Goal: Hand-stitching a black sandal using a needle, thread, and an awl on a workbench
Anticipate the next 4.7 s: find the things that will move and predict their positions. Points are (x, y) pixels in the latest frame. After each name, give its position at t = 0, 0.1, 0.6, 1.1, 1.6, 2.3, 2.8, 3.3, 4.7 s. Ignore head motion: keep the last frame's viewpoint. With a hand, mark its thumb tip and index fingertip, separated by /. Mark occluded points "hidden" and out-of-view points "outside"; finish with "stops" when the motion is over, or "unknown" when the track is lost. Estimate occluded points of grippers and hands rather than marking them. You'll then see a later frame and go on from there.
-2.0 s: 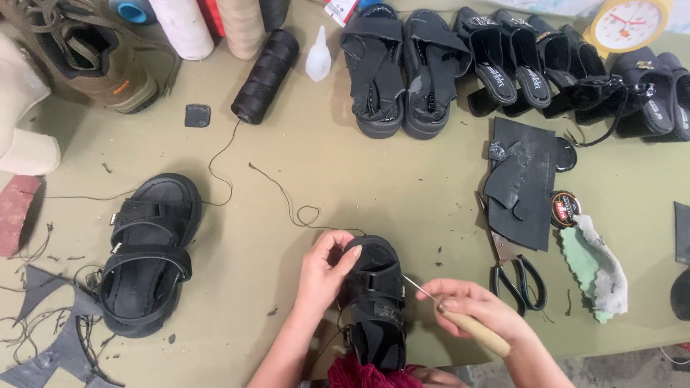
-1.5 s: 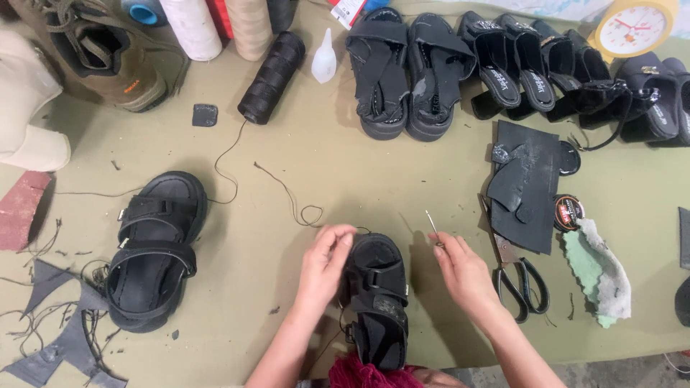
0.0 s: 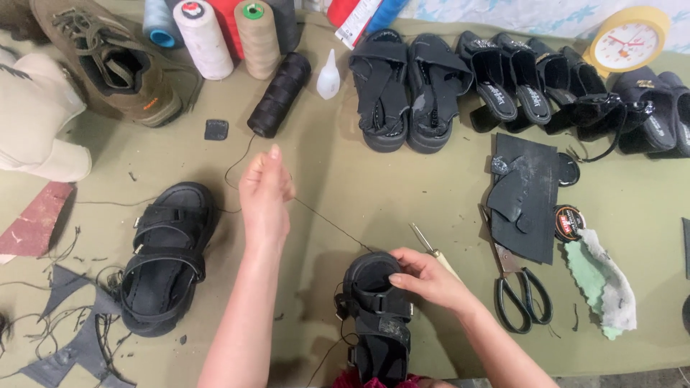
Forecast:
black strapped sandal: (378, 316) (373, 308) (359, 301) (371, 308) (378, 305) (388, 300) (389, 298) (392, 301) (394, 309)
wooden-handled awl: (439, 257) (439, 257) (439, 257) (439, 257) (439, 257) (439, 257) (439, 257) (439, 257) (450, 265)
black stitching thread: (321, 218) (338, 218) (308, 188) (317, 212) (365, 190) (344, 208) (339, 194) (347, 188) (380, 218)
left hand: (273, 149)/(277, 179) (293, 150)/(295, 177) (320, 237)/(299, 221) (345, 270)/(341, 258) (344, 271)/(354, 245) (365, 254)/(358, 241) (367, 259)/(356, 265) (363, 261)/(362, 270) (339, 322)/(340, 317)
right hand: (388, 279)/(379, 263) (387, 269)/(375, 255) (325, 237)/(313, 222) (342, 235)/(349, 256) (389, 191)/(399, 217) (386, 219)/(382, 228) (354, 190)/(350, 202) (363, 178)/(357, 190) (436, 266)/(441, 245)

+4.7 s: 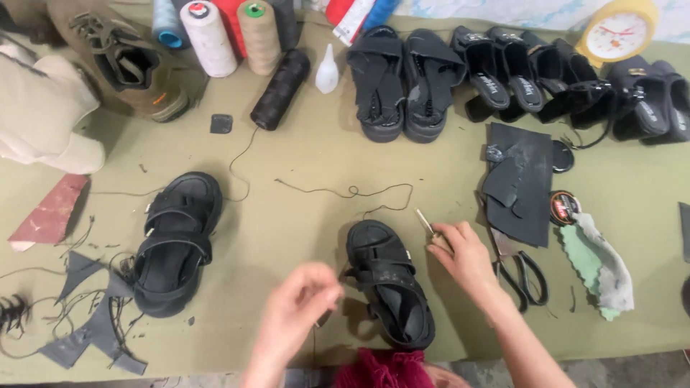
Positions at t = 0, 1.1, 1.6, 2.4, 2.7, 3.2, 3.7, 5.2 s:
black strapped sandal: (388, 283) (388, 283) (393, 285) (399, 291) (401, 293) (402, 292) (400, 290) (401, 297)
wooden-handled awl: (441, 240) (511, 284) (472, 280) (432, 277) (434, 276) (432, 272) (420, 270) (419, 273)
left hand: (336, 293)/(337, 289) outside (353, 245)/(344, 226) (377, 250)/(376, 246) (381, 255)/(378, 251) (381, 254)/(380, 250) (379, 252)/(383, 245) (382, 262)/(382, 247)
right hand: (431, 248)/(435, 228) (474, 276)/(451, 229) (550, 260)/(544, 272) (427, 287)/(426, 265) (431, 286)/(429, 264) (430, 282)/(426, 261) (418, 280)/(420, 260) (423, 289)/(422, 271)

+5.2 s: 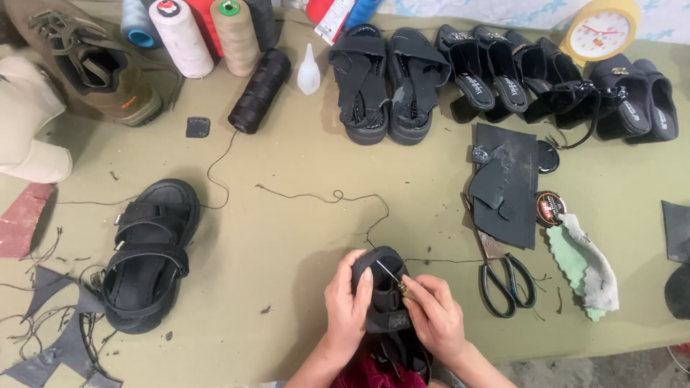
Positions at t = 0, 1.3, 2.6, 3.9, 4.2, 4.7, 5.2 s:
black strapped sandal: (386, 307) (372, 278) (373, 303) (378, 308) (385, 315) (401, 326) (412, 333)
wooden-handled awl: (402, 287) (378, 255) (376, 268) (390, 281) (400, 298) (421, 313) (441, 319)
black stitching thread: (363, 196) (363, 196) (363, 196) (362, 205) (361, 206) (355, 211) (355, 218)
left hand: (366, 272)/(366, 255) (350, 245)/(355, 245) (309, 262)/(312, 258) (350, 246)/(350, 255) (361, 251)/(362, 261) (387, 263)/(385, 272) (405, 274)/(395, 277)
right hand: (410, 297)/(408, 278) (383, 263)/(378, 245) (378, 279)/(377, 258) (392, 291)/(393, 269) (407, 310)/(397, 285) (423, 320)/(417, 310) (435, 334)/(427, 321)

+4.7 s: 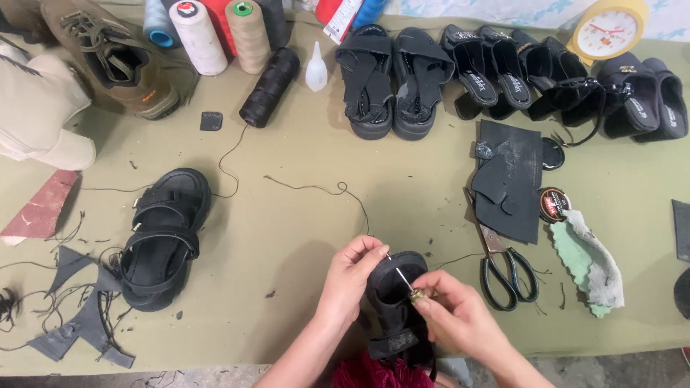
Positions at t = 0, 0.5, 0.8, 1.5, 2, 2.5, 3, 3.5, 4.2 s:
black strapped sandal: (398, 307) (408, 316) (411, 311) (402, 303) (383, 298) (392, 302) (397, 306) (397, 300) (397, 299)
wooden-handled awl: (417, 295) (438, 303) (436, 296) (424, 296) (407, 302) (424, 311) (444, 317) (450, 298) (441, 216)
left hand: (385, 247)/(383, 255) (402, 257)/(392, 259) (393, 260)/(403, 262) (401, 275)/(398, 260) (370, 269)/(368, 263) (369, 264)/(369, 260) (377, 266)/(378, 261) (376, 261)/(376, 257) (372, 256)/(369, 251)
right hand: (419, 302)/(413, 293) (431, 317)/(424, 305) (430, 311)/(431, 302) (415, 306)/(425, 295) (400, 312)/(409, 299) (419, 318)/(427, 320) (443, 320)/(433, 322) (436, 292)/(428, 300) (437, 229)/(441, 205)

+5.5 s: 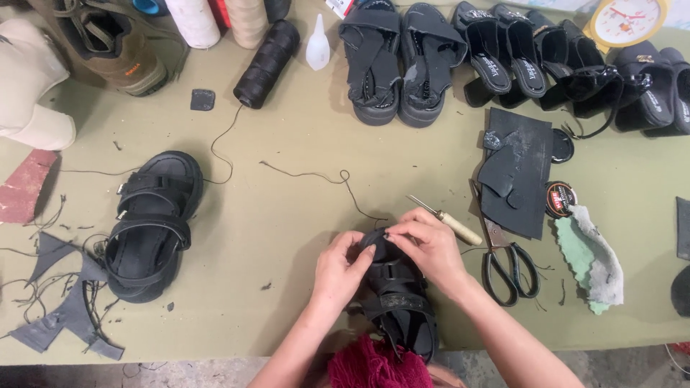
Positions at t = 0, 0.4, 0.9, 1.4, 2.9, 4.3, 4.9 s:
black stitching thread: (351, 195) (353, 196) (352, 196) (353, 196) (352, 195) (329, 220) (294, 207)
left hand: (373, 248)/(369, 243) (375, 250)/(368, 232) (374, 237)/(373, 235) (369, 232)/(369, 232) (370, 233)/(375, 228) (293, 208)/(304, 235) (371, 239)/(360, 218)
right hand: (387, 238)/(385, 235) (393, 234)/(388, 234) (397, 225)/(391, 218) (384, 238)/(384, 216) (379, 232)/(379, 228) (384, 233)/(387, 231) (388, 235)/(384, 240)

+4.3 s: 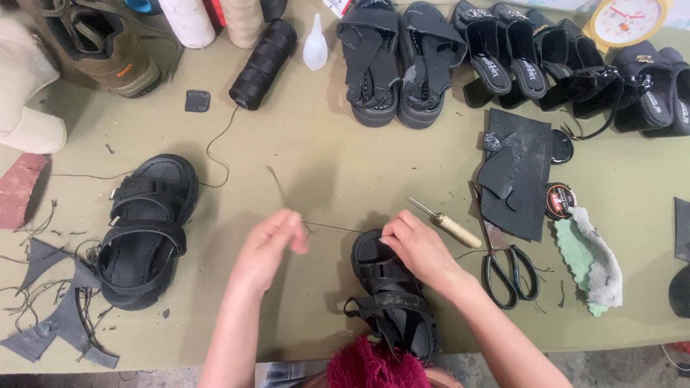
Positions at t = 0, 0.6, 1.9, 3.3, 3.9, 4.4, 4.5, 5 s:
black stitching thread: (329, 226) (293, 213) (398, 251) (384, 215) (393, 214) (389, 221) (437, 277) (459, 293)
left hand: (292, 215)/(303, 242) (371, 246)/(360, 224) (381, 239)/(375, 228) (369, 220)/(385, 212) (372, 218)/(387, 216) outside/(413, 386) (318, 362)/(318, 356) (372, 219)/(371, 208)
right hand: (384, 238)/(388, 237) (389, 241)/(385, 246) (404, 275)/(428, 273) (411, 238)/(408, 234) (425, 222)/(415, 215) (462, 292)/(455, 314) (475, 319)/(477, 327) (548, 317)/(528, 333)

